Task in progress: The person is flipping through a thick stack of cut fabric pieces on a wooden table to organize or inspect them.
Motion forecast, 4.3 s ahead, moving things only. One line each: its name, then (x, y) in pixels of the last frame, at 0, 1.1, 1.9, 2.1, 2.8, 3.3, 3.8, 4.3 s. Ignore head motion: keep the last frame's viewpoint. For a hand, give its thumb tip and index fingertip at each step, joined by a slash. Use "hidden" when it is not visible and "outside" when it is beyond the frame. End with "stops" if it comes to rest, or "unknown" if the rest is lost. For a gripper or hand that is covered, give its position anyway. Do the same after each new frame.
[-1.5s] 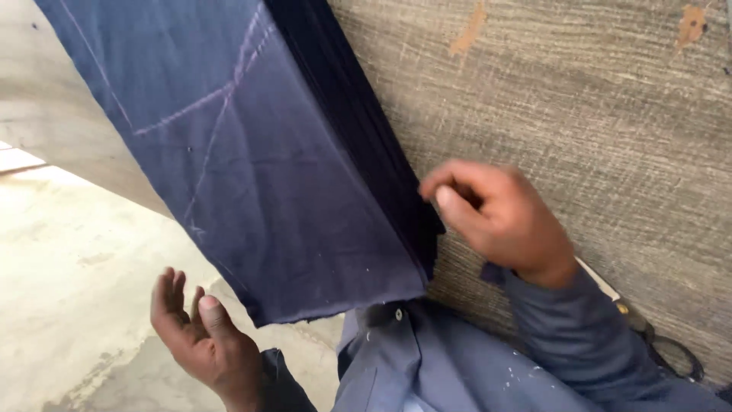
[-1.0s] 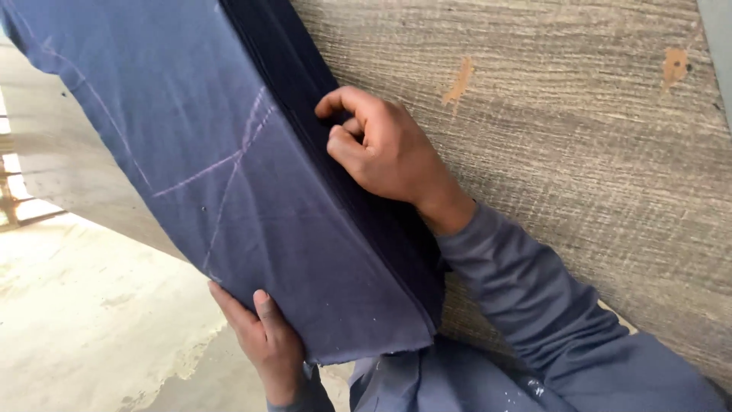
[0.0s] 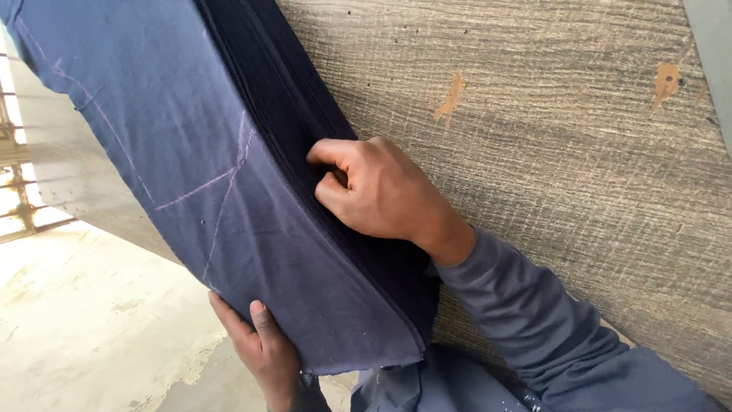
stack of navy cut fabric pieces: (229, 172) (216, 185) (188, 156) (163, 204) (205, 210) (229, 210) (231, 262) (190, 239)
left hand: (251, 305)/(210, 295) (254, 307)/(212, 297) (296, 351)/(335, 331) (266, 379)/(292, 325) (261, 372)/(272, 327) (260, 374)/(269, 337) (310, 391)/(277, 364) (240, 379)/(205, 358)
right hand: (327, 178)/(310, 170) (301, 315)/(355, 266) (332, 372)/(342, 293) outside/(292, 396) (321, 396)/(311, 312) (334, 379)/(331, 295) (315, 392)/(329, 306) (335, 198)/(344, 194)

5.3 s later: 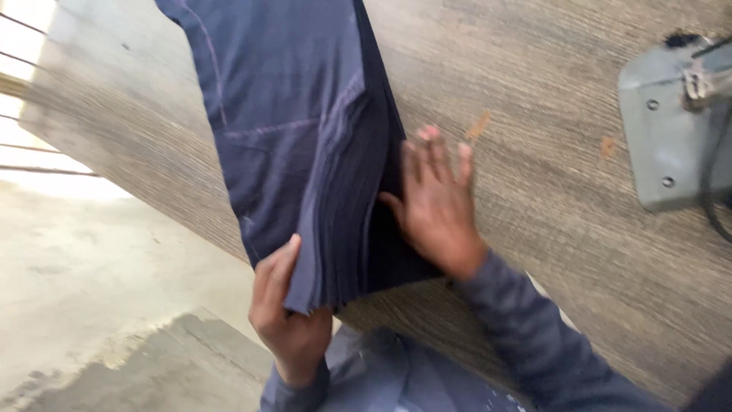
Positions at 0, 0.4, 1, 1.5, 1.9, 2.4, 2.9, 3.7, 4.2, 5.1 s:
stack of navy cut fabric pieces: (303, 132) (339, 120) (339, 117) (341, 121) (354, 120) (340, 121) (349, 117) (357, 122) (365, 123) (349, 103)
left hand: (310, 278)/(292, 240) (356, 284)/(353, 254) (257, 328)/(286, 292) (277, 313)/(286, 287) (286, 313)/(289, 285) (295, 308)/(292, 283) (286, 310)/(279, 286) (280, 304)/(297, 308) (253, 300)/(209, 284) (304, 247)/(254, 228)
right hand: (378, 199)/(397, 149) (370, 269)/(371, 216) (388, 282)/(379, 203) (412, 268)/(398, 192) (424, 264)/(413, 196) (420, 266)/(416, 211) (421, 261)/(418, 226) (418, 283)/(454, 306) (472, 228)/(469, 248) (403, 99)/(387, 72)

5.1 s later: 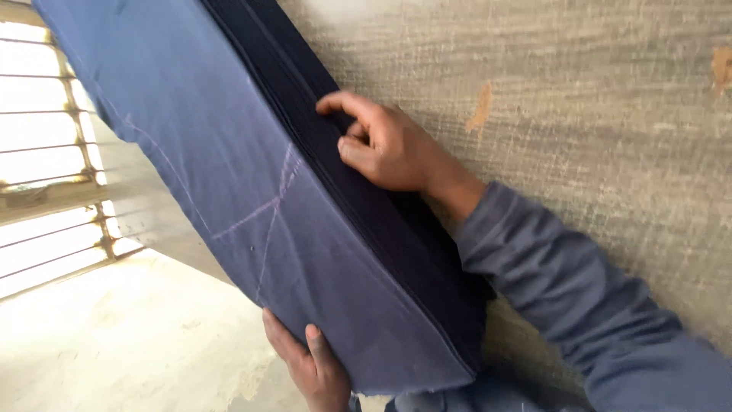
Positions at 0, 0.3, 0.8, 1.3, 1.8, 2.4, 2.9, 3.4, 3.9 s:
stack of navy cut fabric pieces: (274, 189) (271, 182) (268, 183) (263, 178) (255, 173) (222, 252) (206, 278) (247, 299) (260, 322)
left hand: (308, 331)/(265, 315) (306, 333)/(262, 315) (305, 332)/(261, 314) (304, 334)/(263, 316) (307, 325)/(266, 310) (296, 356)/(255, 338) (286, 381)/(250, 351) (314, 349)/(264, 335) (320, 357)/(266, 337)
right hand: (345, 146)/(317, 116) (346, 144)/(321, 122) (344, 147)/(322, 127) (336, 149)/(328, 142) (323, 192)/(382, 173) (414, 302)/(435, 300) (430, 344)/(436, 309) (418, 348)/(429, 334) (421, 374)/(431, 353)

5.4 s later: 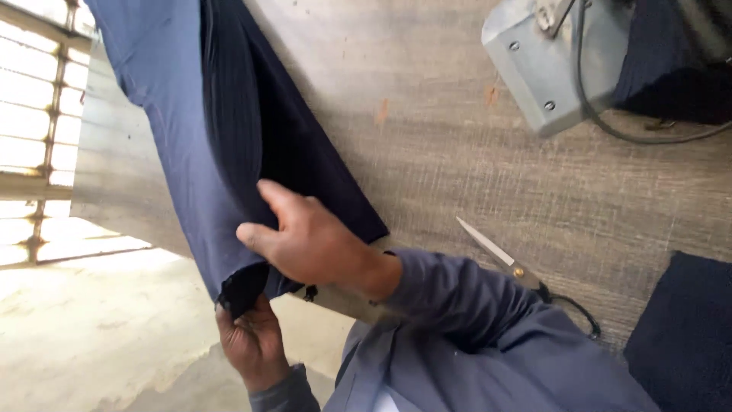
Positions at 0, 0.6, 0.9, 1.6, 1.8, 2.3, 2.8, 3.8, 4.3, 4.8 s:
stack of navy cut fabric pieces: (223, 132) (223, 123) (236, 123) (247, 130) (257, 138) (263, 139) (264, 137) (270, 147) (265, 141) (256, 130)
left hand: (221, 303)/(227, 282) (220, 302)/(231, 286) (216, 303)/(220, 286) (227, 300)/(228, 279) (232, 298)/(233, 280) (219, 300)/(221, 279) (239, 297)/(236, 276) (267, 300)/(268, 296) (243, 245)/(245, 247) (245, 239)/(247, 243)
right hand: (242, 228)/(256, 219) (260, 228)/(276, 217) (279, 229)/(285, 229) (312, 227)/(312, 213) (320, 228)/(323, 209) (323, 233)/(332, 209) (336, 233)/(343, 214) (359, 229)/(394, 252) (340, 133)/(327, 125) (318, 110)/(302, 87)

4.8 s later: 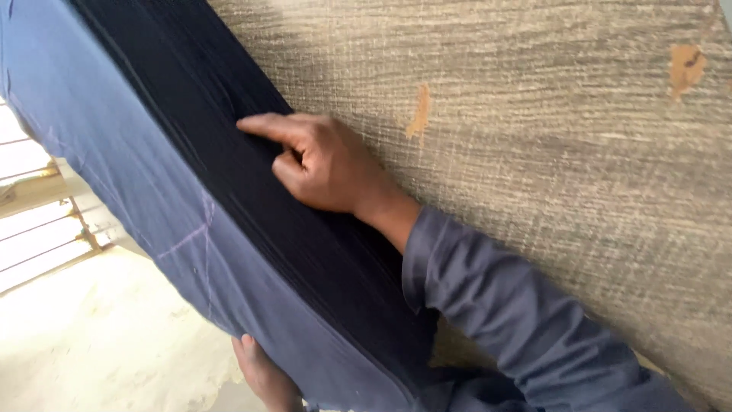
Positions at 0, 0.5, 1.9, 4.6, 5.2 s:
stack of navy cut fabric pieces: (200, 200) (193, 193) (175, 194) hidden hidden
left hand: (245, 340)/(255, 321) (245, 332)/(235, 302) (243, 339)/(249, 317) unknown
right hand: (283, 156)/(239, 124) (275, 157)/(217, 125) (239, 223)/(218, 178) unknown

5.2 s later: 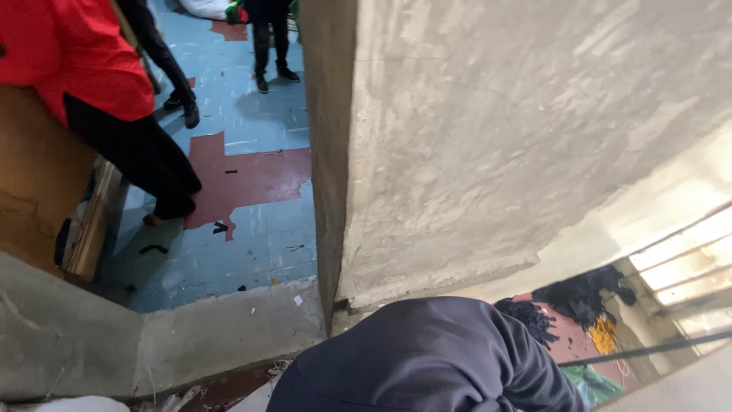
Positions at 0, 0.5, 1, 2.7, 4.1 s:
stack of navy cut fabric pieces: hidden hidden (497, 163) (536, 126) (538, 171)

